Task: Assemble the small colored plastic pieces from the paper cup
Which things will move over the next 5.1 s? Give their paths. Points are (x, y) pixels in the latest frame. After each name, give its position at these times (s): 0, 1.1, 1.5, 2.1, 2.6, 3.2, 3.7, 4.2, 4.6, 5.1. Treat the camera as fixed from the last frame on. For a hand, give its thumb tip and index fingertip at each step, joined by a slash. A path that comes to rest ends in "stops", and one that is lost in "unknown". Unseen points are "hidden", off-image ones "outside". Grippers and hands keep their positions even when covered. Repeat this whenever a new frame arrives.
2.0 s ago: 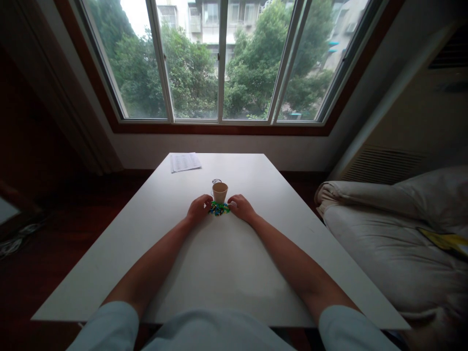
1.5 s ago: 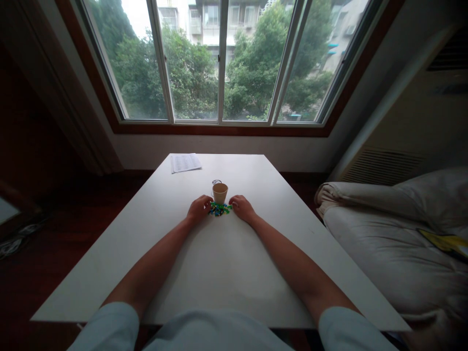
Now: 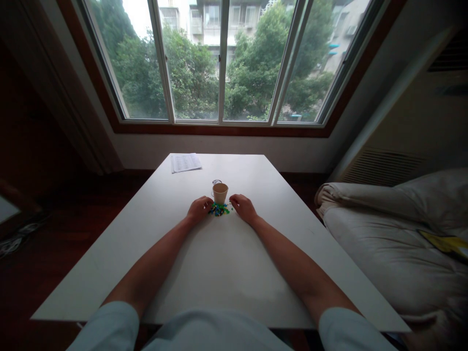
small green plastic piece: hidden hidden hidden (222, 203) (222, 199) (224, 187) hidden hidden hidden hidden
left hand: (209, 206)/(213, 205) (214, 206)/(217, 205) (217, 206)/(218, 206) (217, 204)/(217, 206) (216, 205)/(218, 206) (215, 211)/(218, 210) (219, 214)/(219, 212) (217, 211)/(218, 212) (216, 210)/(218, 211) (212, 212)/(216, 211)
right hand: (233, 201)/(230, 202) (225, 204)/(224, 204) (221, 206)/(221, 205) (222, 205)/(220, 207) (224, 204)/(219, 202) (224, 201)/(221, 190) (227, 200)/(224, 193) (229, 200)/(225, 197) (227, 206)/(226, 209) (226, 207)/(226, 211)

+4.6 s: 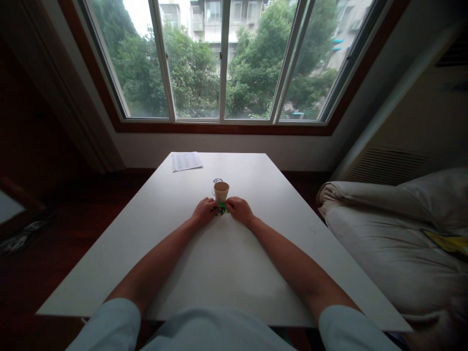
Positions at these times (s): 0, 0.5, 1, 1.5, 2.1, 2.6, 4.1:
small green plastic piece: hidden hidden (213, 198) (217, 200) (219, 202) (225, 197) hidden
left hand: (217, 209)/(219, 210) (213, 211)/(217, 210) (212, 203)/(217, 200) (214, 204)/(217, 199) (215, 203)/(217, 202) (215, 204)/(218, 204) (218, 210)/(223, 209)
right hand: (228, 205)/(227, 208) (227, 206)/(227, 210) (227, 206)/(226, 209) (226, 204)/(224, 206) (223, 209)/(218, 208) (228, 201)/(223, 198) (227, 206)/(226, 205)

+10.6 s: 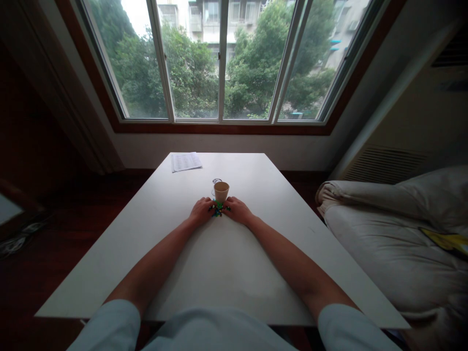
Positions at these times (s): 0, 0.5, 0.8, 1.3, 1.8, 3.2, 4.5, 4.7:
right hand: (223, 211)/(223, 209) (225, 210)/(225, 208) (225, 210)/(225, 208) (227, 205)/(227, 206) (223, 212)/(223, 210) (230, 199)/(227, 201) (228, 198)/(225, 189) (229, 197)/(226, 188)

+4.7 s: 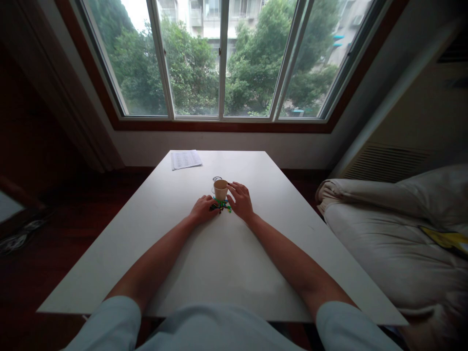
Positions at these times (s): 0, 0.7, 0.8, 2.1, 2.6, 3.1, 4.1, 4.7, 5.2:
right hand: (229, 195)/(226, 186) (231, 194)/(228, 188) (235, 192)/(233, 191) (230, 207)/(229, 203) (230, 206)/(228, 204) (231, 203)/(227, 205) (233, 203)/(228, 204) stops

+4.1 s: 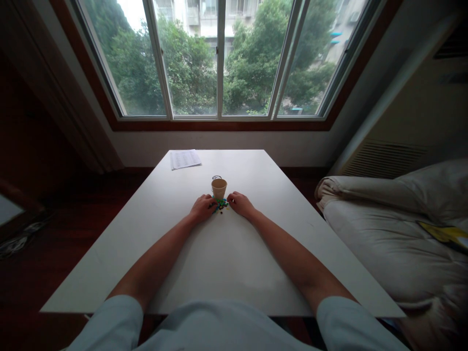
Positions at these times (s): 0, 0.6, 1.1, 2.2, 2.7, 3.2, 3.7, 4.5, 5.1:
right hand: (232, 202)/(228, 202) (233, 201)/(230, 202) (234, 201)/(230, 201) (229, 184)/(225, 185) (229, 200)/(227, 199) (226, 200)/(226, 199) (228, 201)/(227, 200) (231, 199)/(228, 198) (231, 195)/(228, 196)

